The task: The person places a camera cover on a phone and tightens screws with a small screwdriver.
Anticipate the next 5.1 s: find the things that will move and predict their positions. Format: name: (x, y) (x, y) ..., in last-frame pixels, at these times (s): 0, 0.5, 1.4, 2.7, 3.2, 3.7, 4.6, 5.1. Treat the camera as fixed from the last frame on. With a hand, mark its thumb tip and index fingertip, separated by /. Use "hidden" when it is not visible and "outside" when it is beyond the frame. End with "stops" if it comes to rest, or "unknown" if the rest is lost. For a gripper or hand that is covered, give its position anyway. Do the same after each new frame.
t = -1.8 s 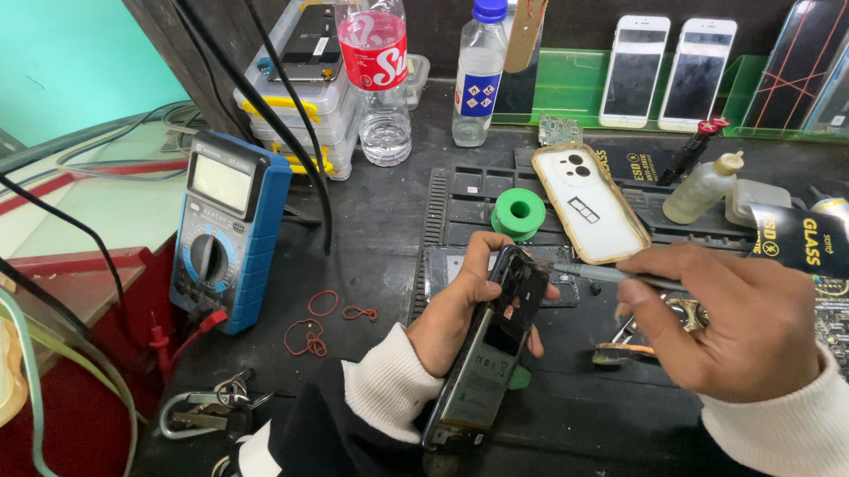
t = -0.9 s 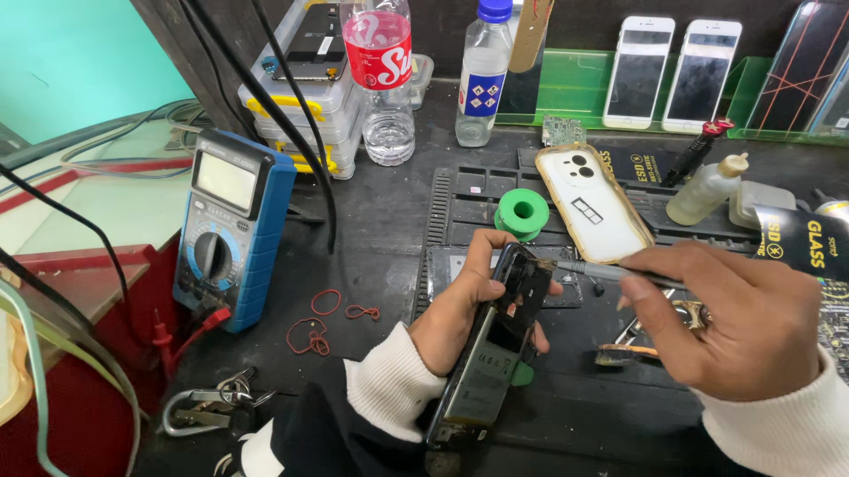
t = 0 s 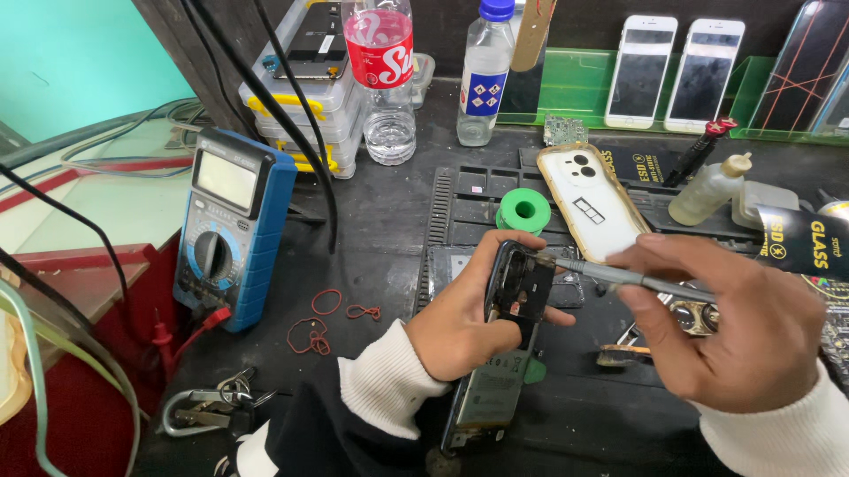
black phone with exposed battery: (499, 347) (501, 355) (499, 353) (500, 351) (465, 286) (464, 283) (515, 344) (513, 341)
small gray screwdriver: (639, 280) (656, 281) (639, 285) (632, 281) (649, 256) (616, 307) (661, 236) (656, 243)
left hand: (510, 330)/(543, 252) (514, 347)/(538, 275) (510, 340)/(528, 273) (517, 334)/(523, 274) (467, 259)/(470, 220) (463, 267)/(476, 222) (507, 350)/(540, 199) (508, 344)/(561, 204)
right hand: (626, 283)/(633, 235) (650, 279)/(707, 216) (610, 286)/(633, 273) (610, 283)/(622, 266) (633, 263)/(644, 244) (597, 320)/(597, 315) (651, 238)/(672, 222) (647, 240)/(666, 228)

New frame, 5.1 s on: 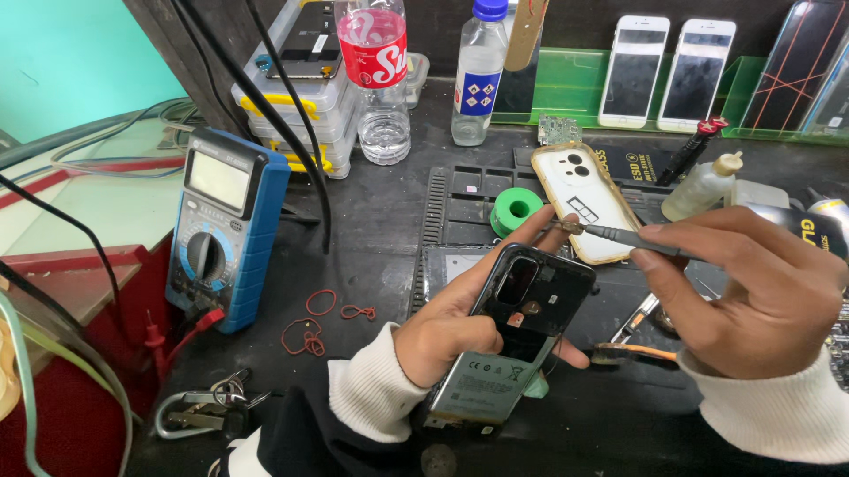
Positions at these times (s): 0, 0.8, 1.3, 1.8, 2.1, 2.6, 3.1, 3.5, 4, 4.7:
black phone with exposed battery: (508, 342) (504, 333) (504, 333) (503, 333) (504, 334) (490, 324) (489, 326) (489, 329) (490, 330) (487, 340)
small gray screwdriver: (650, 244) (649, 245) (648, 246) (642, 249) (643, 243) (637, 261) (625, 273) (613, 285) stops
left hand: (503, 345)/(555, 205) (504, 336)/(552, 211) (499, 335)/(553, 213) (504, 335)/(553, 217) (505, 335)/(545, 208) (484, 316)/(533, 212) (485, 317)/(537, 221) (488, 320)/(540, 224) (489, 323)/(542, 225) (494, 329)/(541, 242)
right hand: (641, 241)/(659, 228) (642, 240)/(653, 229) (640, 243)/(651, 230) (636, 255)/(643, 269) (641, 245)/(644, 235) (649, 266)/(666, 259) (630, 275)/(640, 272) (618, 293)/(633, 291) (613, 289)/(624, 293) (615, 287)/(624, 278)

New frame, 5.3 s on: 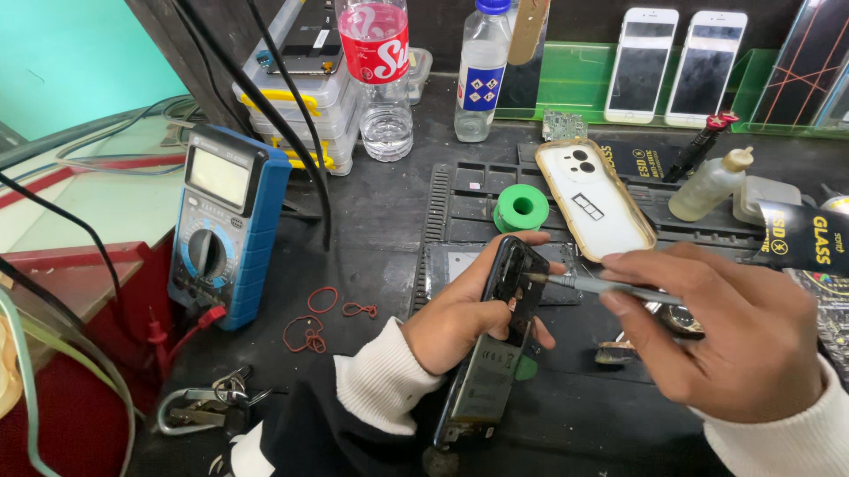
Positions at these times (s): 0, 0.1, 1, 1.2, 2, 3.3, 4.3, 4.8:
black phone with exposed battery: (494, 341) (494, 341) (493, 341) (491, 341) (492, 341) (456, 293) (479, 330) (492, 343)
small gray screwdriver: (624, 289) (627, 290) (626, 291) (622, 289) (617, 290) (607, 330) (659, 245) (652, 245)
left hand: (503, 330)/(547, 243) (504, 330)/(549, 243) (512, 325)/(547, 242) (511, 324)/(548, 242) (520, 320)/(547, 244) (457, 261)/(458, 182) (485, 325)/(532, 209) (498, 344)/(551, 219)
right hand: (616, 291)/(624, 265) (620, 292)/(625, 262) (619, 287)/(616, 254) (619, 288)/(616, 251) (598, 297)/(603, 286) (590, 342)/(596, 341) (651, 240)/(658, 233) (645, 247)/(650, 241)

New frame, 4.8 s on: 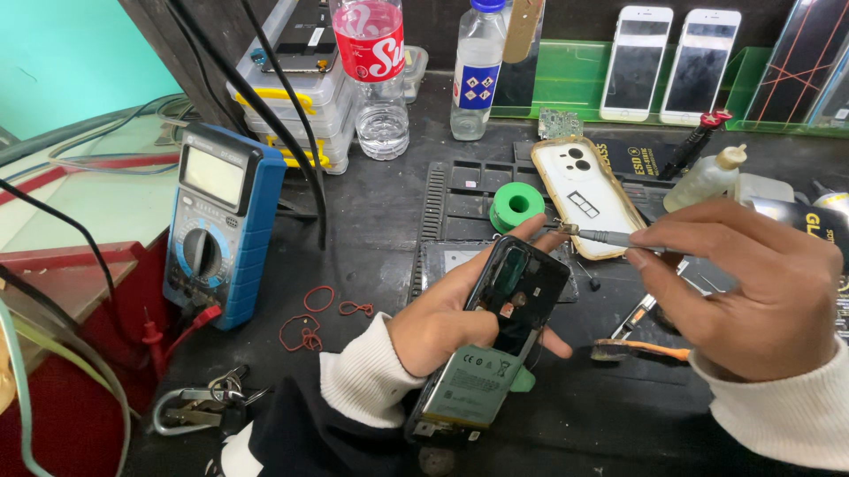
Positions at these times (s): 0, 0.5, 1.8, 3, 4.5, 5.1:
small gray screwdriver: (647, 242) (646, 245) (606, 293) (608, 287) stops
left hand: (494, 342)/(547, 216) (486, 338)/(550, 224) (504, 322)/(509, 205) (509, 294)/(538, 256) (535, 316)/(525, 257) (531, 319)/(522, 258)
right hand: (641, 244)/(646, 238) (639, 246)/(646, 242) (621, 318)/(609, 291) (615, 307)/(607, 285) (612, 287)/(621, 271) (603, 288)/(616, 273)

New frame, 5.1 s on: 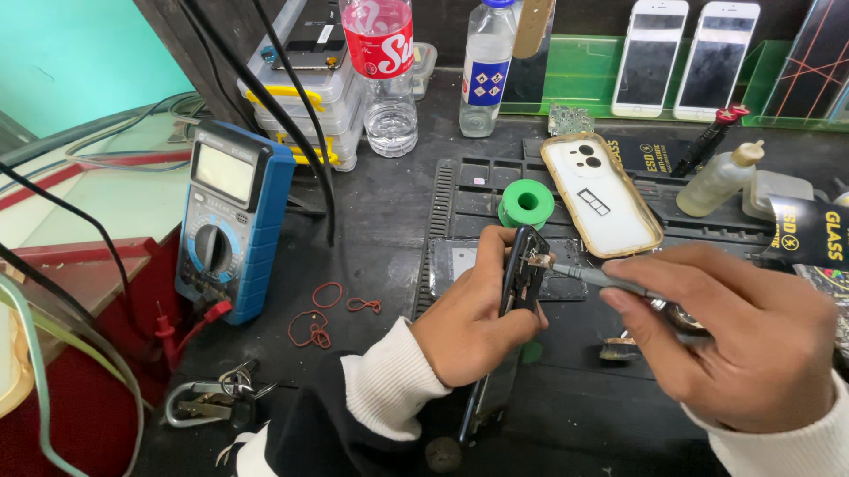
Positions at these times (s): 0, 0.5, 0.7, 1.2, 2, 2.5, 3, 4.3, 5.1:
black phone with exposed battery: (504, 335) (504, 336) (505, 336) (505, 336) (499, 328) (497, 320) stops
small gray screwdriver: (621, 282) (623, 283) (625, 282) (623, 282) (636, 270) (641, 269) (638, 272) (637, 272) (619, 279)
left hand: (542, 319)/(533, 257) (542, 318)/(532, 261) (541, 321)/(533, 259) (540, 322)/(536, 259) (522, 319)/(535, 242) (506, 316)/(542, 237) (510, 315)/(546, 241) (520, 314)/(546, 249) (527, 268)/(529, 246)
right hand: (616, 289)/(630, 273) (615, 290)/(629, 265) (615, 287)/(626, 268) (618, 292)/(630, 270) (639, 261)/(650, 250) (637, 264)/(649, 253) (632, 267)/(640, 258) (632, 265)/(639, 262) (617, 286)/(621, 271)

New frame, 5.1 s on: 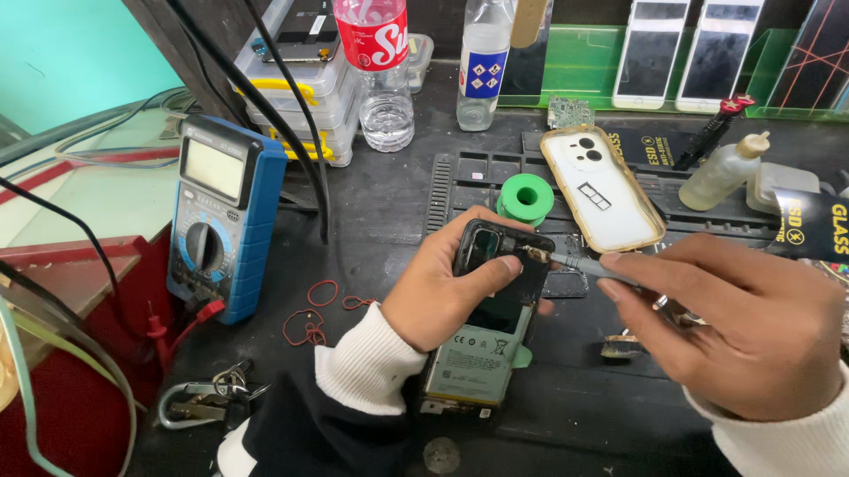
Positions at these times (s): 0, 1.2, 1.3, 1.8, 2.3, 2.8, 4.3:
small gray screwdriver: (616, 273) (616, 270) (616, 270) (616, 269) (625, 267) (633, 260) (622, 261)
left hand: (521, 263)/(524, 240) (518, 265)/(521, 241) (519, 264)/(520, 241) (520, 265)/(522, 243) (530, 288)/(537, 250) (524, 315)/(546, 250) (517, 317)/(542, 249)
right hand: (614, 281)/(617, 265) (620, 268)/(621, 254) (618, 270)/(621, 254) (618, 271)/(621, 257) (627, 280)/(629, 257) (625, 266)/(643, 244) (615, 265)/(623, 246)

